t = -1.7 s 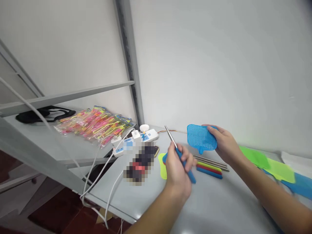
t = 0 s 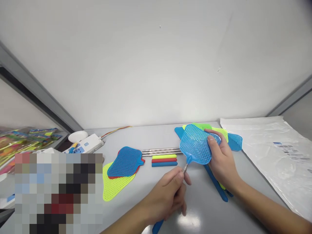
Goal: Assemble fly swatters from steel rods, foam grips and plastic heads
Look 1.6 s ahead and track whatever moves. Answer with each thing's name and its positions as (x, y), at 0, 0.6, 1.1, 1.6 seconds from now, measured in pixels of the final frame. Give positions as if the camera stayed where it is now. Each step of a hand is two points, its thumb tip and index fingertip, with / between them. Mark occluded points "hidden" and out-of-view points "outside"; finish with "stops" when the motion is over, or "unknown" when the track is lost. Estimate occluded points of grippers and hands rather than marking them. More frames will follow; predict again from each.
steel rod with blue foam grip: (174, 193) (172, 192) (184, 176) (188, 169)
blue plastic swatter head: (197, 144) (192, 149) (215, 122) (246, 103)
left hand: (183, 172)/(190, 183) (180, 169)/(189, 181) (186, 174)/(185, 192) (184, 175)/(178, 192)
right hand: (211, 137)/(206, 132) (196, 146)/(195, 143) (226, 122)/(224, 136) (226, 123)/(219, 128)

